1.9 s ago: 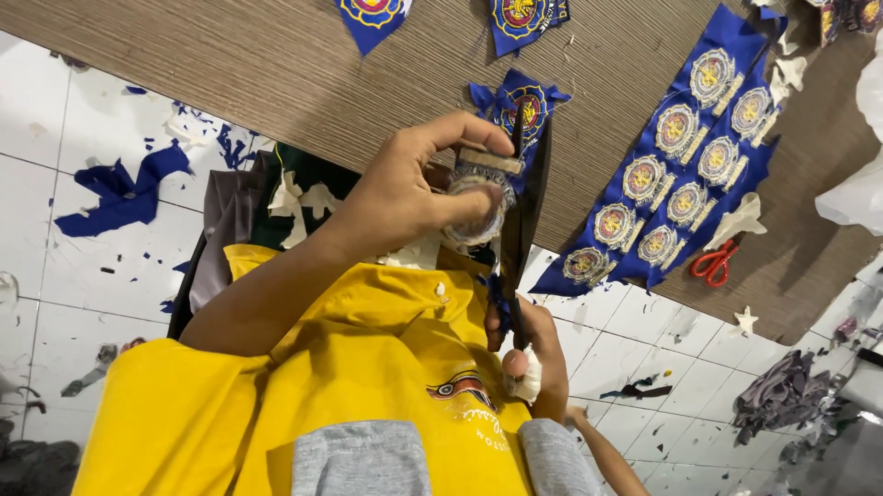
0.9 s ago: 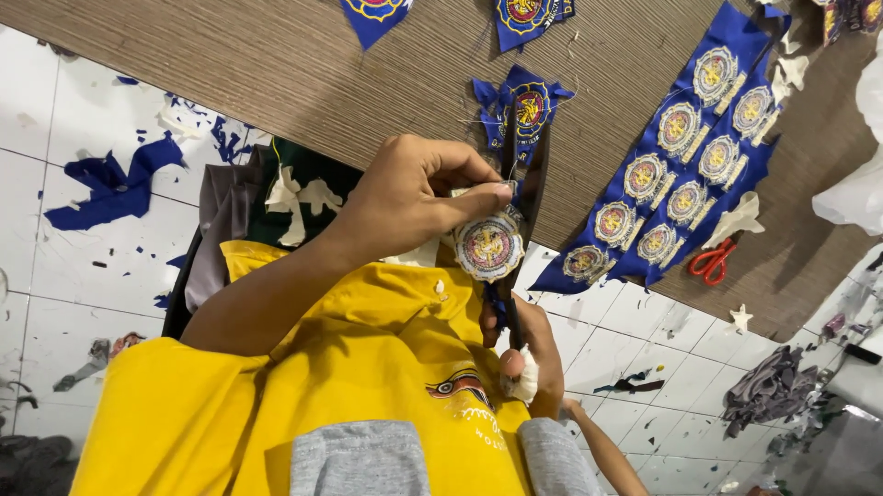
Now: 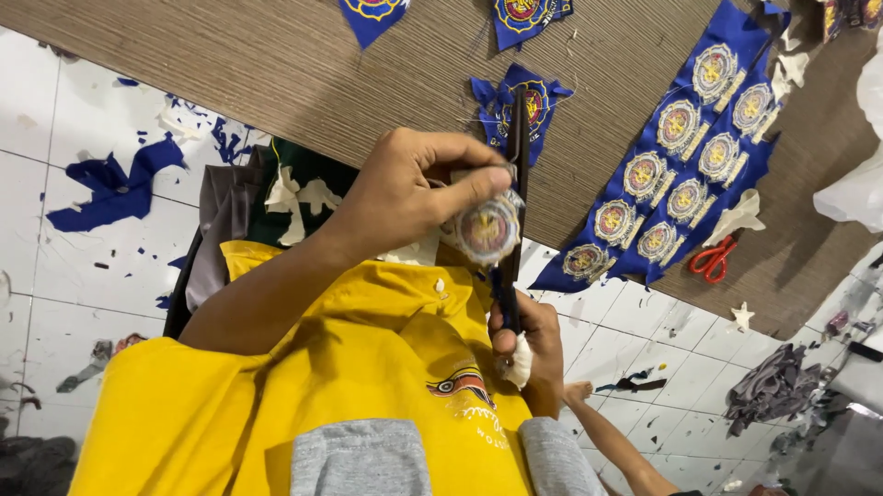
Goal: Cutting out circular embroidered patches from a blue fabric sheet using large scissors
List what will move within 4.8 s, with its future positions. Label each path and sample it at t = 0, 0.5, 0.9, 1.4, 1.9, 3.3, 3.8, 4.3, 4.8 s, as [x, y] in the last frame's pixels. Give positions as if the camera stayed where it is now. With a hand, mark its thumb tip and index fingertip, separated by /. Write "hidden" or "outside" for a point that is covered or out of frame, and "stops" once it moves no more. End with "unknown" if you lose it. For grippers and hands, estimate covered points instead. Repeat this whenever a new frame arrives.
large black scissors: [512, 241] [527, 247] [533, 261] [666, 171] [639, 144] [515, 278] [514, 258] [518, 262] [521, 253]
round embroidered patch with banner: [486, 223] [473, 182] [466, 183] [487, 215] [487, 217] [465, 166] [462, 176] [466, 176] [476, 177]
left hand: [506, 185]/[508, 175] [486, 177]/[490, 153] [488, 172]/[492, 165] [514, 222]/[497, 176] [504, 236]/[507, 182] [498, 194]/[465, 126] [487, 209]/[456, 145] [483, 214]/[460, 143] [504, 207]/[460, 145]
right hand: [510, 348]/[496, 328] [535, 341]/[501, 315] [545, 352]/[510, 324] [531, 241]/[554, 241] [529, 228]/[548, 233] [551, 376]/[501, 328] [534, 366]/[512, 334] [528, 365]/[518, 337] [538, 363]/[508, 333]

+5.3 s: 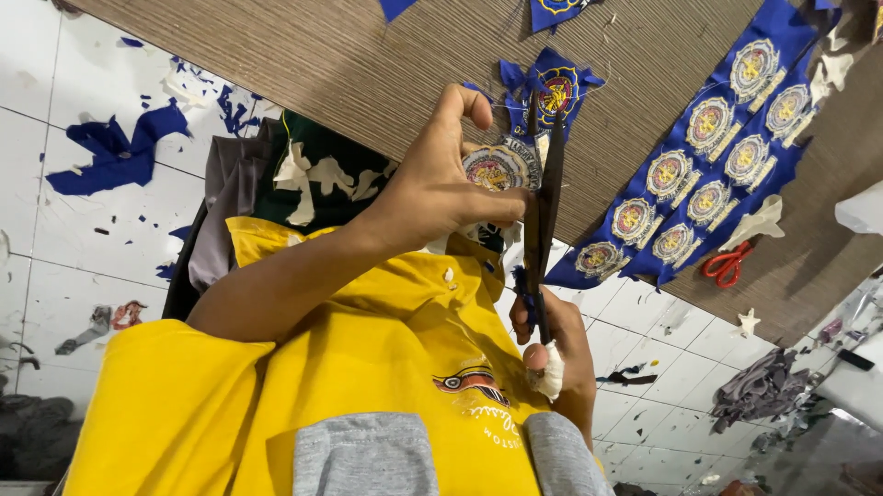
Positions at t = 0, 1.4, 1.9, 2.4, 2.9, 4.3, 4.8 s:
large black scissors: [539, 245] [543, 250] [748, 203] [750, 152] [638, 200] [592, 236] [593, 240]
round embroidered patch with banner: [501, 168] [498, 174] [516, 153] [525, 183] [522, 157] [504, 155] [500, 149]
left hand: [528, 209]/[484, 132] [524, 218]/[504, 134] [530, 167]/[537, 126] [544, 191]/[558, 125] [528, 176]/[527, 123] [540, 172]/[537, 138] [531, 173]/[532, 142]
right hand: [551, 359]/[515, 331] [550, 362]/[532, 333] [604, 277]/[595, 260] [572, 174]/[598, 204] [558, 305]/[583, 261] [540, 307]/[587, 302] [545, 290]/[600, 307]

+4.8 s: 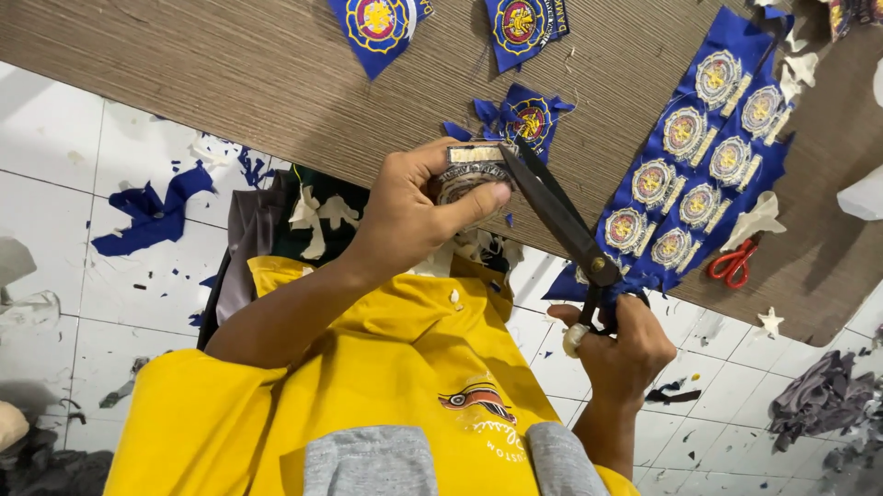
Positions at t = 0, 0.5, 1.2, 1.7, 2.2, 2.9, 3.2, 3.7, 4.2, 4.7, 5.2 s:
large black scissors: [586, 252] [596, 253] [607, 252] [603, 258] [596, 254] [582, 249] [565, 248] [578, 247] [676, 205] [759, 235] [764, 234]
round embroidered patch with banner: [475, 179] [474, 179] [489, 177] [487, 184] [492, 200] [495, 143] [495, 137] [492, 140] [527, 202] [520, 229] [523, 248]
left hand: [505, 197]/[503, 170] [503, 192]/[506, 167] [493, 193]/[478, 110] [476, 184]/[467, 98] [482, 202]/[488, 114] [474, 166]/[458, 95] [475, 171]/[467, 104] [466, 158]/[452, 94] [499, 206]/[503, 168] [494, 224]/[503, 195] [502, 245]/[516, 217]
right hand: [546, 305]/[601, 316] [566, 294]/[622, 330] [572, 291]/[634, 321] [584, 291]/[644, 324] [566, 291]/[632, 317] [555, 287]/[609, 320] [538, 292]/[577, 318] [531, 298]/[575, 310] [557, 286]/[564, 268] [613, 225]/[633, 251] [634, 204]/[643, 235]

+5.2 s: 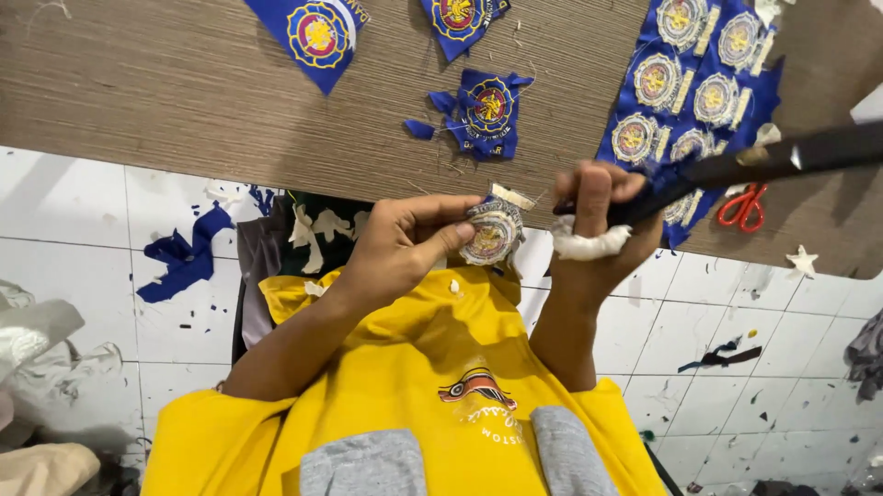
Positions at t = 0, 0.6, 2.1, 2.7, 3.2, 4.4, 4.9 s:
large black scissors: [731, 168] [669, 145] [593, 132] [624, 125] [613, 122] [587, 192] [497, 262]
round embroidered patch with banner: [493, 227] [507, 227] [475, 237] [486, 223] [485, 213] [438, 174] [426, 169]
left hand: [471, 228]/[481, 198] [500, 271]/[467, 153] [434, 120]/[454, 184] [434, 149]/[442, 153] [392, 151]/[410, 114] [452, 196]/[442, 148] [454, 163]/[449, 160]
right hand: [595, 163]/[612, 193] [526, 219]/[553, 235] [483, 232]/[513, 243] [499, 213]/[527, 222] [499, 208]/[525, 214] [555, 308]/[526, 266] [522, 368]/[493, 331]

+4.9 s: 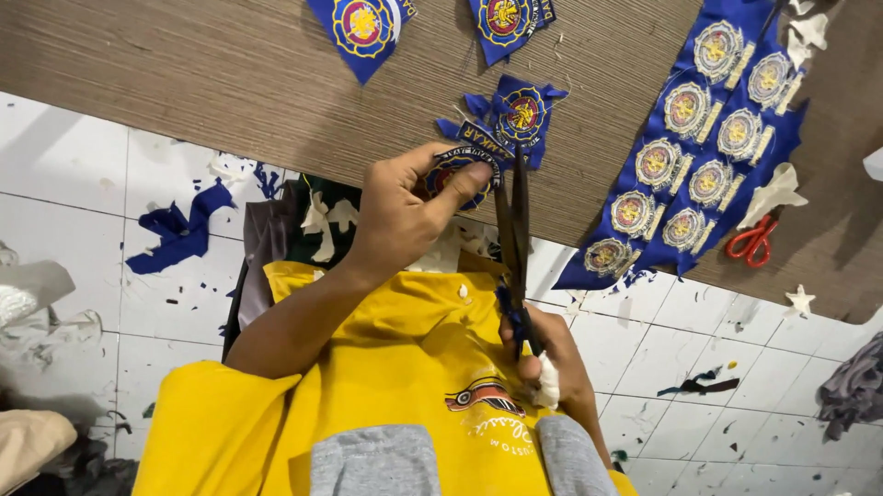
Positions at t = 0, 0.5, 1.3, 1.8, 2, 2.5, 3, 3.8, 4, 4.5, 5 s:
large black scissors: [515, 269] [514, 259] [515, 249] [519, 246] [523, 245] [528, 248] [530, 247] [530, 249] [532, 249] [536, 250] [570, 222]
round embroidered patch with banner: [465, 168] [468, 171] [471, 174] [473, 175] [479, 185] [484, 193] [479, 199] [482, 195] [483, 196] [488, 194] [489, 190]
left hand: [494, 166]/[488, 162] [493, 168]/[493, 163] [489, 173]/[491, 168] [493, 176]/[494, 181] [501, 190]/[499, 188] [500, 199]/[503, 195] [501, 203]/[504, 202] [513, 202]/[474, 229] [513, 201]/[466, 230] [507, 195]/[504, 202] [510, 214]/[510, 178]
right hand: [533, 378]/[502, 338] [532, 372]/[498, 336] [523, 364]/[502, 331] [522, 364]/[507, 330] [527, 368]/[510, 330] [529, 366]/[511, 323] [529, 367]/[517, 327] [531, 355]/[516, 331] [531, 354]/[516, 329] [538, 355]/[506, 321] [553, 343]/[516, 294]

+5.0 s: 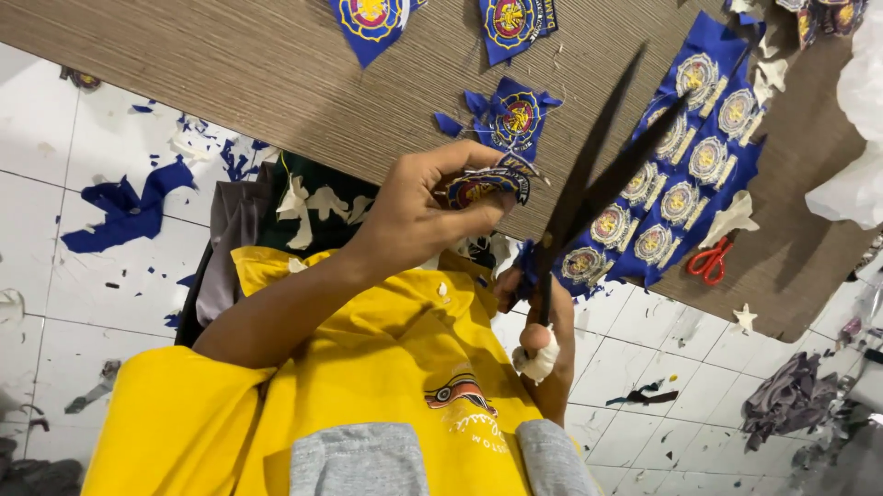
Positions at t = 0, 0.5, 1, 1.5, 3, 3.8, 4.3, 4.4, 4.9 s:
large black scissors: [563, 223] [536, 227] [552, 234] [550, 234] [547, 234] [519, 254] [543, 255] [543, 253] [550, 253]
round embroidered patch with banner: [488, 185] [496, 176] [499, 178] [465, 179] [465, 191] [448, 191] [453, 191] [456, 192] [468, 192]
left hand: [507, 210]/[510, 175] [482, 170]/[497, 154] [467, 166]/[500, 171] [488, 169]/[512, 152] [480, 192]/[477, 118] [451, 159]/[466, 145] [445, 161]/[466, 146] [447, 166]/[472, 145] [458, 170]/[481, 153]
right hand: [543, 340]/[501, 293] [531, 336]/[494, 296] [538, 329]/[509, 303] [546, 329]/[509, 304] [540, 345]/[513, 321] [487, 332]/[536, 332] [509, 309]/[567, 324] [509, 304]/[567, 326] [534, 289]/[568, 332]

